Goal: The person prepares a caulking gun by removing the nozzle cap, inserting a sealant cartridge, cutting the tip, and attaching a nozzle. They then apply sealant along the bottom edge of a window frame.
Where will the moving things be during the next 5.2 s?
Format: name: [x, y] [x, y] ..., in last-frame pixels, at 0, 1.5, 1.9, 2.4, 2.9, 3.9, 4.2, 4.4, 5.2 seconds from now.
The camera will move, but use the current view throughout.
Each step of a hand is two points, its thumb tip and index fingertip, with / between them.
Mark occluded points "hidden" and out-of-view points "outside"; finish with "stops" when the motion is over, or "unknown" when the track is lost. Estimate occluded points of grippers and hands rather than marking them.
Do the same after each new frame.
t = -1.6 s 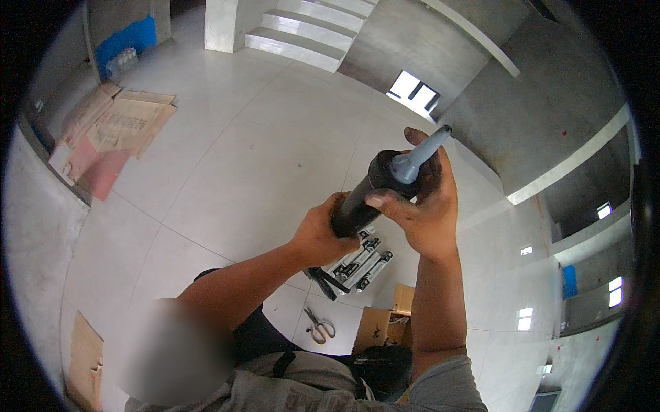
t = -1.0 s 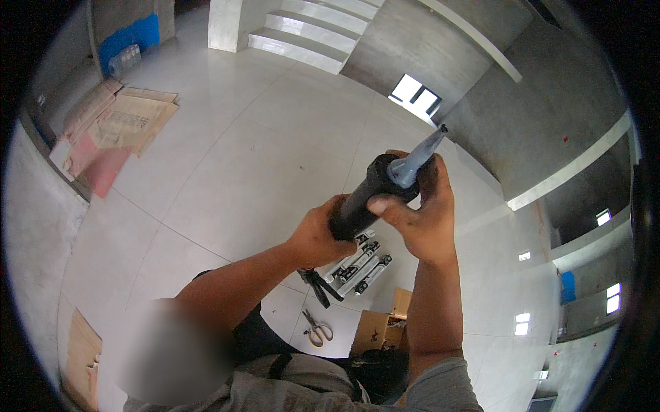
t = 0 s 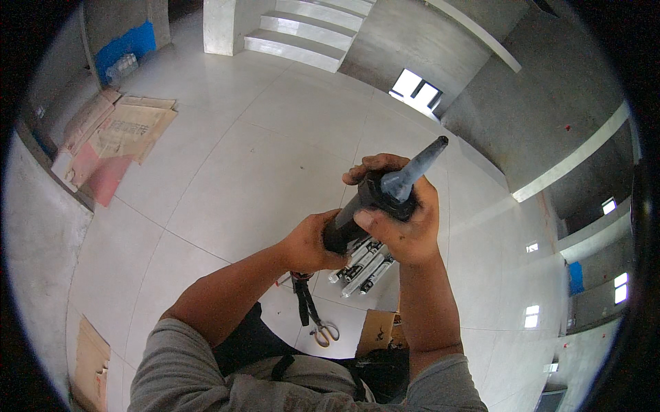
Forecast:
black caulking gun with grey nozzle: [356, 216] [353, 183] [343, 205] [249, 238] [345, 245] outside outside outside hidden
left hand: [347, 262]/[351, 231] [348, 225]/[347, 196] [341, 234]/[341, 210] [274, 262]/[267, 245] [258, 298]/[310, 251] outside outside outside unknown
right hand: [353, 222]/[370, 164] [366, 288]/[367, 282] [377, 320]/[375, 318] [375, 371]/[375, 376] outside outside outside outside unknown

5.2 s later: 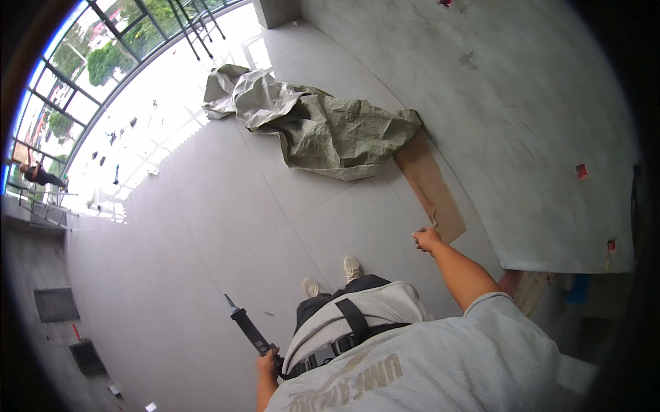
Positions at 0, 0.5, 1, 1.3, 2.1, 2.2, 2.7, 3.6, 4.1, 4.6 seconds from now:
black caulking gun with grey nozzle: [253, 334] [230, 285] [281, 247] [314, 244] [351, 247] [353, 243] [352, 236] [348, 233] [352, 235] [359, 241]
left hand: [277, 349]/[273, 350] [244, 302]/[240, 307] [296, 277]/[287, 277] [328, 270]/[318, 271] [366, 263]/[358, 261] [369, 259]/[362, 256] [366, 250]/[359, 247] [364, 249]/[357, 248] [366, 248]/[359, 245] [370, 251]/[362, 248]
right hand: [411, 232]/[414, 236] [409, 269]/[413, 270] [457, 254]/[459, 257] [467, 236]/[468, 240] [432, 228]/[437, 229] [430, 227]/[436, 228] [425, 225]/[429, 229] [423, 223]/[427, 227] [425, 221]/[430, 228] [426, 228]/[430, 231]

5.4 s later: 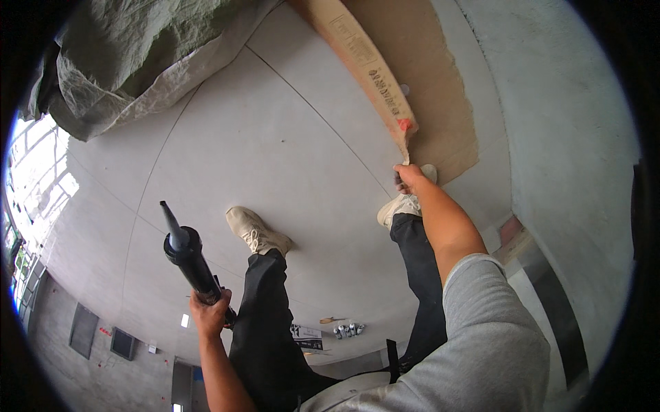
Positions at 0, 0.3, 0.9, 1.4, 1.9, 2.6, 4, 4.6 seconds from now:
black caulking gun with grey nozzle: [200, 276] [202, 275] [195, 272] [190, 275] [159, 317] outside hidden hidden
long brown cardboard sheet: [402, 67] [404, 67] [403, 65] [402, 63] [400, 38] stops
torn cardboard scrap with red logo: hidden hidden [378, 164] [399, 154] [120, 162] hidden hidden hidden
left hand: [227, 290]/[214, 286] [226, 291]/[215, 289] [224, 288]/[211, 282] [221, 294]/[208, 285] [191, 323]/[184, 322] outside outside outside
right hand: [397, 165]/[400, 173] [396, 149]/[407, 153] [379, 143]/[389, 149] [393, 127]/[404, 133] [103, 169]/[112, 165] unknown

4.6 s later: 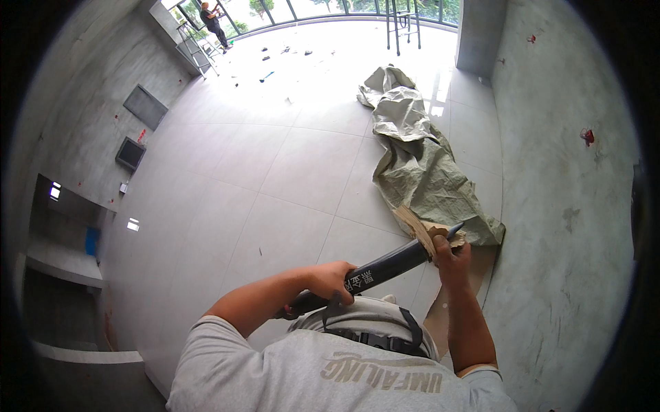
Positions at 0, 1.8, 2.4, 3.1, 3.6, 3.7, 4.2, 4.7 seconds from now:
black caulking gun with grey nozzle: [382, 270] [360, 261] [295, 203] [289, 158] [268, 160] [267, 159] [270, 162] [273, 165]
torn cardboard scrap with red logo: [425, 231] [424, 223] [320, 139] [286, 120] [326, 118] [313, 115] [296, 106] [294, 108]
left hand: [348, 303]/[353, 288] [310, 291]/[327, 287] [271, 229]/[282, 221] [262, 199]/[280, 188] [252, 186]/[270, 175] [252, 185]/[270, 176] [260, 189]/[271, 179] [266, 190]/[270, 183]
right hand: [437, 240]/[434, 238] [421, 253]/[425, 229] [328, 156]/[333, 141] [292, 135]/[289, 123] [331, 116]/[328, 119] [319, 111]/[316, 116] [293, 110]/[292, 114] [289, 117]/[287, 119]

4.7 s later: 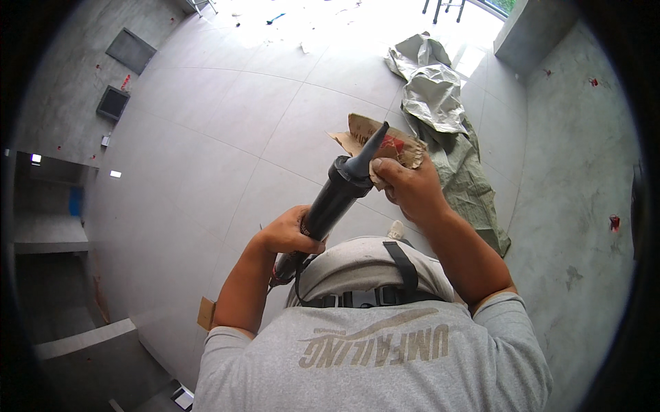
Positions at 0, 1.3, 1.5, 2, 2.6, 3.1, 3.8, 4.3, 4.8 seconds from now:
black caulking gun with grey nozzle: [328, 208] [339, 203] [344, 205] [345, 207] [343, 216] [333, 227] [327, 227] [338, 209] [320, 232]
torn cardboard scrap with red logo: [387, 146] [392, 157] [376, 150] [382, 158] [369, 165] [357, 172] [357, 166] [365, 161] [359, 166]
left hand: [321, 250]/[323, 234] [333, 235]/[324, 220] [336, 237]/[327, 222] [331, 235]/[320, 219] [333, 251]/[327, 233] [307, 270]/[327, 255] [305, 268]/[319, 257] [323, 251]/[317, 236] [294, 271]/[311, 263]
right hand: [377, 162]/[371, 160] [382, 179]/[382, 177] [385, 177]/[385, 177] [384, 182]/[385, 186] [377, 194]/[380, 195] [372, 205]/[367, 192] [364, 205]/[358, 176] [365, 181]/[364, 169] [365, 207]/[362, 171]

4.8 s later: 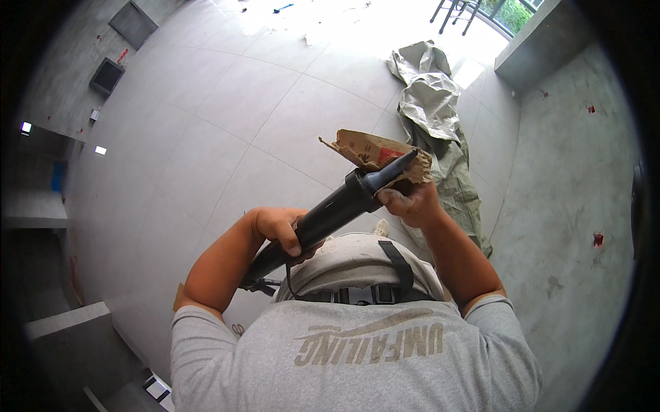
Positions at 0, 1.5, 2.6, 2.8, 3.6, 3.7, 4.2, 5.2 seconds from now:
black caulking gun with grey nozzle: [328, 216] [326, 212] [310, 198] [315, 181] [312, 105] [306, 99] [267, 73] [250, 79]
torn cardboard scrap with red logo: [377, 153] [372, 147] [360, 131] [365, 125] [325, 66] [329, 61] [411, 75] hidden
left hand: [299, 255]/[315, 248] [303, 253]/[316, 241] [283, 239]/[299, 231] [298, 220]/[295, 204] [288, 128]/[308, 128] [287, 120]/[305, 118] [267, 85]/[268, 85] [258, 86]/[253, 91]
right hand: [381, 194]/[379, 159] [383, 166]/[379, 151] [361, 145]/[356, 143] [363, 131]/[361, 132] [352, 42]/[345, 50] [347, 45]/[343, 51] [411, 115]/[412, 121] [392, 83]/[395, 84]

